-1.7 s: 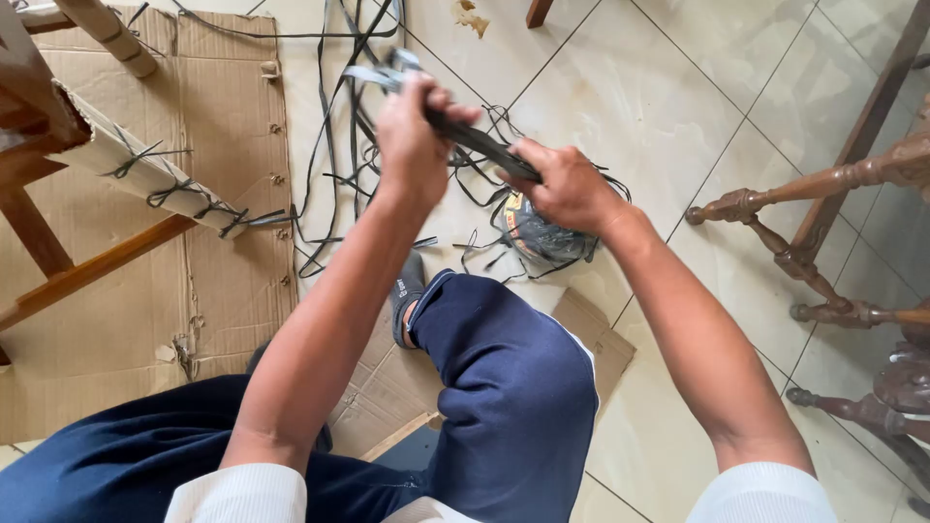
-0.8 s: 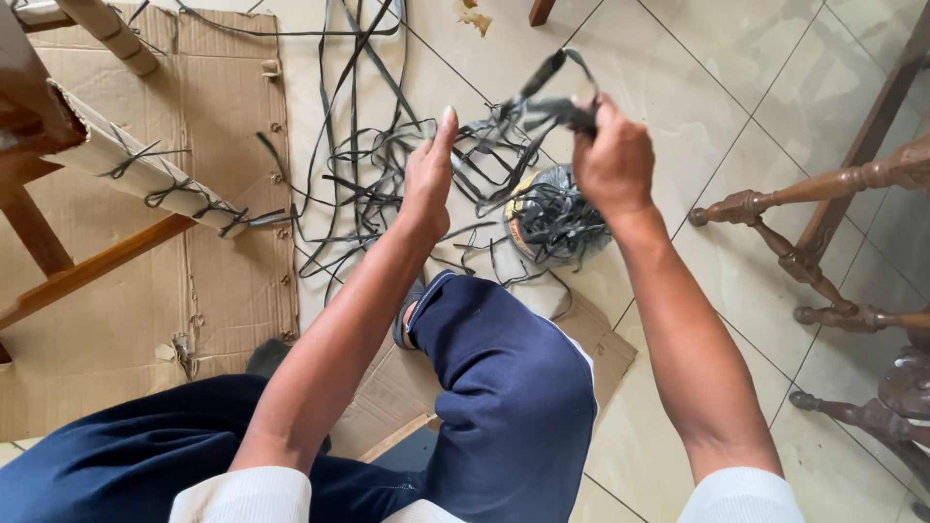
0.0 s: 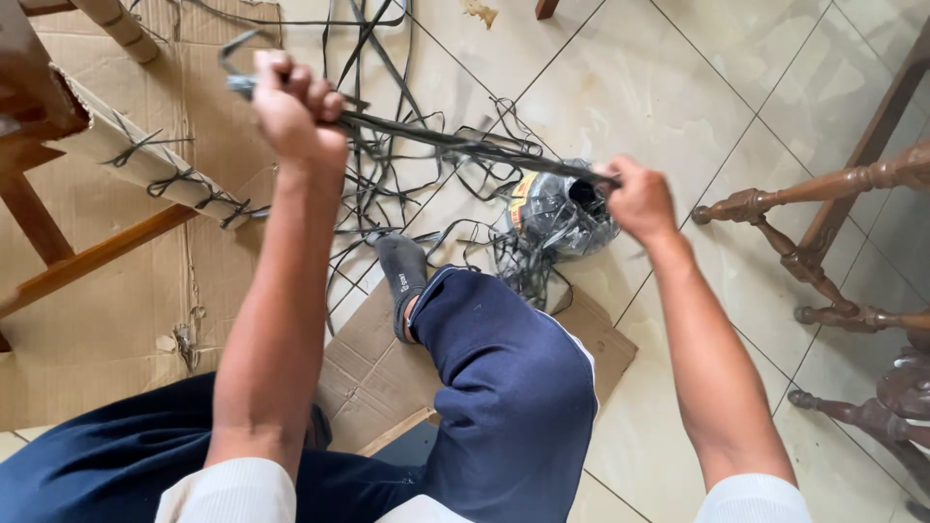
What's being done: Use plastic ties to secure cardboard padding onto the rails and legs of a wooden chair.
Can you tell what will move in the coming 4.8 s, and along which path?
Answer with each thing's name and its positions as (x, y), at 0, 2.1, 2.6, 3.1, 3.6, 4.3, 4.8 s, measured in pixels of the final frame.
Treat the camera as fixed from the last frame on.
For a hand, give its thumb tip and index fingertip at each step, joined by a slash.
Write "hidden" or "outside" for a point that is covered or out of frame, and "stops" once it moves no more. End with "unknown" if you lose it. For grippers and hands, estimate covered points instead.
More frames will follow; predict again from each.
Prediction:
bundle of long black plastic ties: (448, 141) hidden (356, 107) stops
tangled clump of short black ties: (526, 267) (526, 267) (526, 267) (526, 267) (501, 283) (533, 184) (493, 248)
right hand: (601, 174)/(603, 172) (498, 217)/(509, 219) (568, 113)/(563, 127) (530, 117)/(514, 125) (490, 250)/(513, 224) (554, 160)/(560, 159) (510, 241)/(515, 230)

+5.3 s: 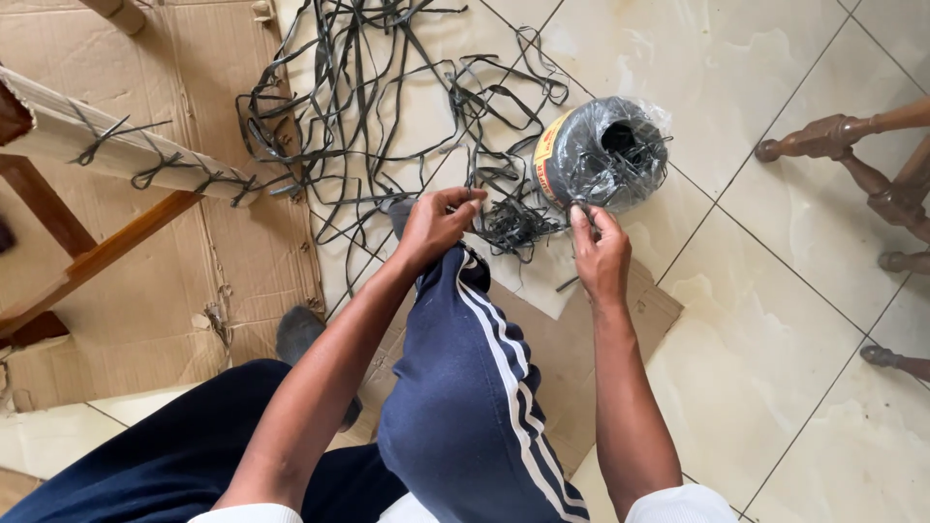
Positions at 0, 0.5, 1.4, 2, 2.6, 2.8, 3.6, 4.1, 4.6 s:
tangled clump of short black ties: (511, 225) (507, 232) (522, 229) (496, 208) (495, 231) (499, 237) (484, 219) (486, 213) (470, 217)
left hand: (475, 204)/(483, 194) (487, 247)/(488, 237) (548, 232)/(557, 194) (541, 218)/(537, 224) (517, 193)/(502, 211) (530, 186)/(511, 194) (458, 160)/(488, 168) (462, 168)/(469, 182) (519, 251)/(521, 203)
right hand: (573, 212)/(573, 211) (510, 255)/(533, 220) (571, 196)/(569, 211) (684, 183)/(674, 181) (728, 164)/(698, 149) (532, 212)/(515, 222) (507, 202)/(488, 196) (519, 201)/(481, 190) (570, 194)/(558, 194)

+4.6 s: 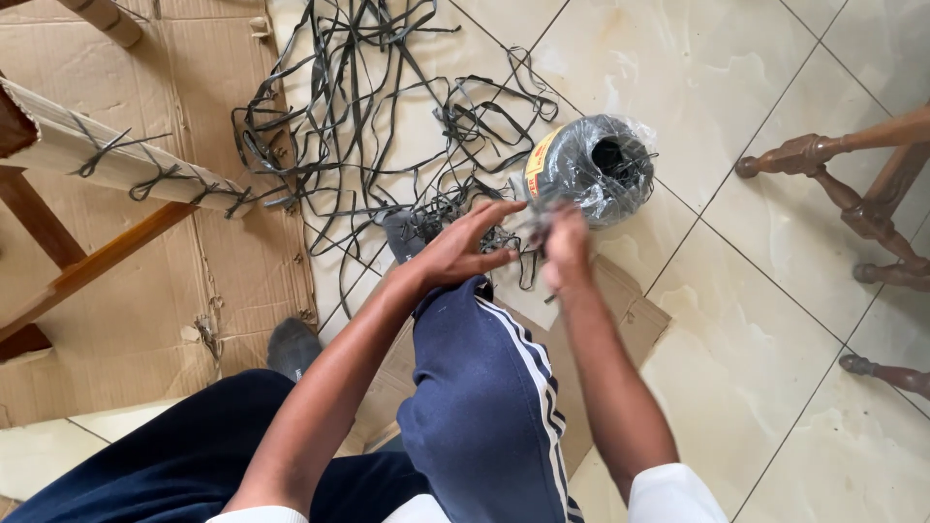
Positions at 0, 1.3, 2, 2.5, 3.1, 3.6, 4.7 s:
tangled clump of short black ties: (462, 218) (478, 247) (478, 247) (478, 247) (478, 247) (478, 247) hidden
wrapped roll of black twine with yellow label: (590, 171) (657, 186) (640, 168) stops
single short black plastic tie: hidden hidden hidden (351, 223) (80, 290) (34, 328) (3, 472)
left hand: (510, 252)/(513, 205) (440, 267)/(440, 253) (369, 217)/(368, 199) (333, 227)/(335, 212) (24, 303)/(22, 287) (3, 335)/(0, 318) outside
right hand: (562, 198)/(550, 198) (651, 175)/(650, 163) (503, 235)/(507, 231) (353, 238)/(348, 209) (385, 201)/(397, 216) (46, 300)/(21, 265) outside

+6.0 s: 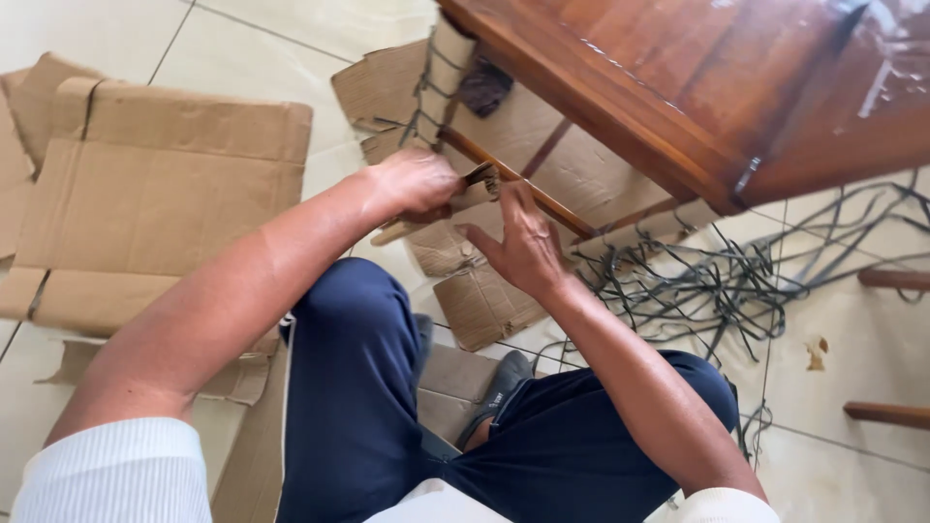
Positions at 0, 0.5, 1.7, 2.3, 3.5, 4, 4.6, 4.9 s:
single short black plastic tie: (493, 183) hidden hidden hidden (569, 265) (534, 309) (549, 293) (521, 310)
narrow folded cardboard strip: (433, 205) (544, 231) (520, 217) (514, 221) (502, 236) (508, 231) (498, 236) (493, 243)
left hand: (440, 214)/(439, 203) (516, 227)/(530, 219) (475, 212)/(487, 196) (478, 231)/(495, 200) (483, 254)/(479, 221) (544, 269)/(559, 247) (541, 277)/(548, 258) (554, 269)/(551, 258)
right hand: (467, 233)/(491, 185) (560, 259)/(576, 247) (574, 277)/(586, 256) (553, 243)/(560, 229) (570, 274)/(560, 275) (545, 336)/(550, 340) (549, 292)/(544, 286) (547, 285)/(546, 289)

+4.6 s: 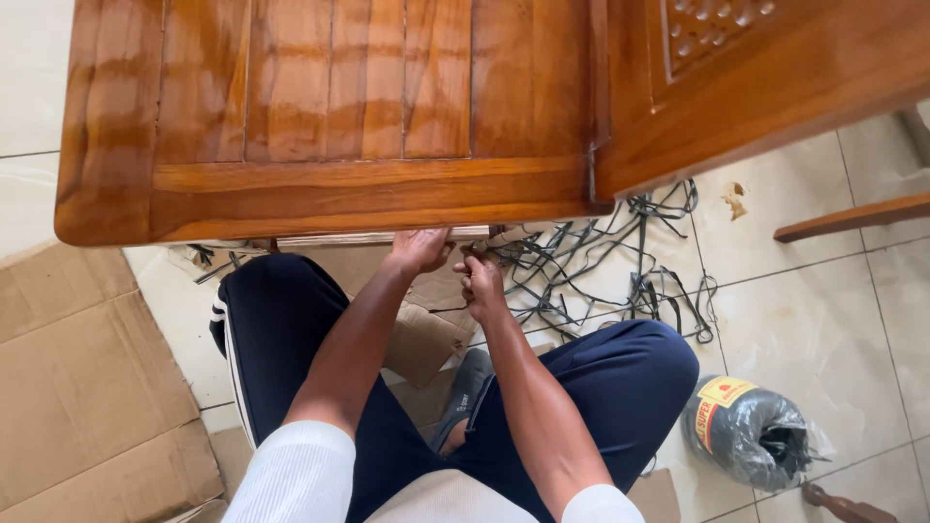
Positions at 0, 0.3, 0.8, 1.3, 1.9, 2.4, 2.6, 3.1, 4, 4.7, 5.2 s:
single short black plastic tie: (468, 256) (450, 285) (453, 288) (464, 240) (463, 240) (462, 241) (474, 252) (459, 252) (456, 247) (453, 242) (460, 234)
left hand: (451, 247)/(449, 223) (459, 234)/(452, 223) (459, 224)/(456, 206) (452, 223)/(445, 215) (466, 237)/(461, 222) (451, 226)/(451, 221) (449, 224)/(449, 217) (454, 229)/(454, 218) (461, 222)/(449, 210) (458, 228)/(466, 219) (462, 231)/(468, 222)
right hand: (467, 256)/(460, 251) (463, 248)/(463, 253) (456, 256)/(449, 255) (470, 231)/(462, 238) (475, 224)/(474, 224) (482, 222)/(463, 230) (485, 250)/(469, 256) (456, 260)/(457, 242) (459, 251)/(461, 257) (456, 256)/(456, 245) (458, 247)/(461, 243)

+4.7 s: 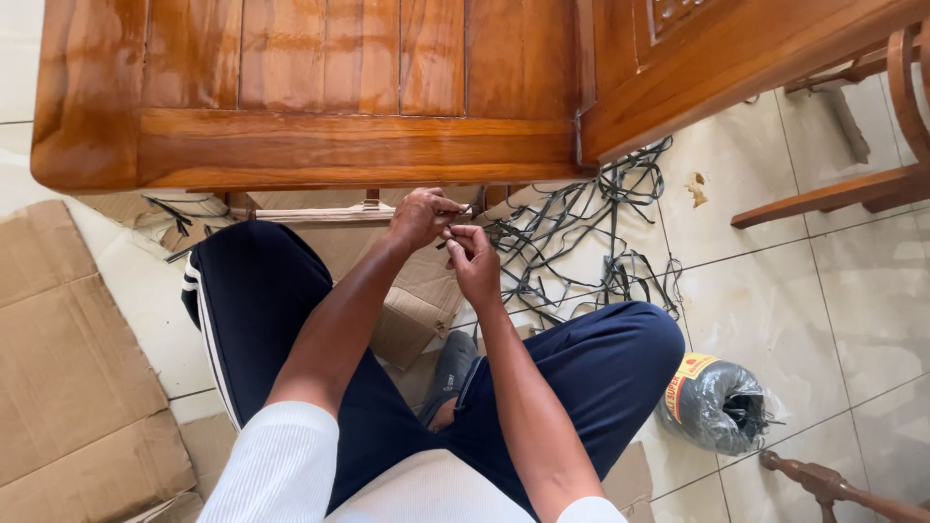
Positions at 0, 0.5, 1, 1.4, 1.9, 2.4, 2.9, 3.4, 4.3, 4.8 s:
left hand: (454, 214)/(461, 206) (457, 218)/(464, 209) (458, 220)/(461, 211) (453, 219)/(458, 214) (455, 202)/(452, 199) (452, 204)/(440, 200) (431, 204)/(428, 198) (448, 197)/(447, 203) (452, 219)/(452, 210) (450, 220)/(448, 211)
right hand: (452, 242)/(452, 231) (455, 233)/(458, 229) (466, 222)/(469, 218) (461, 224)/(465, 224) (465, 222)/(460, 224) (466, 223)/(466, 228) (461, 236)/(457, 240) (465, 225)/(458, 221) (456, 216)/(460, 218) (456, 218)/(462, 222)

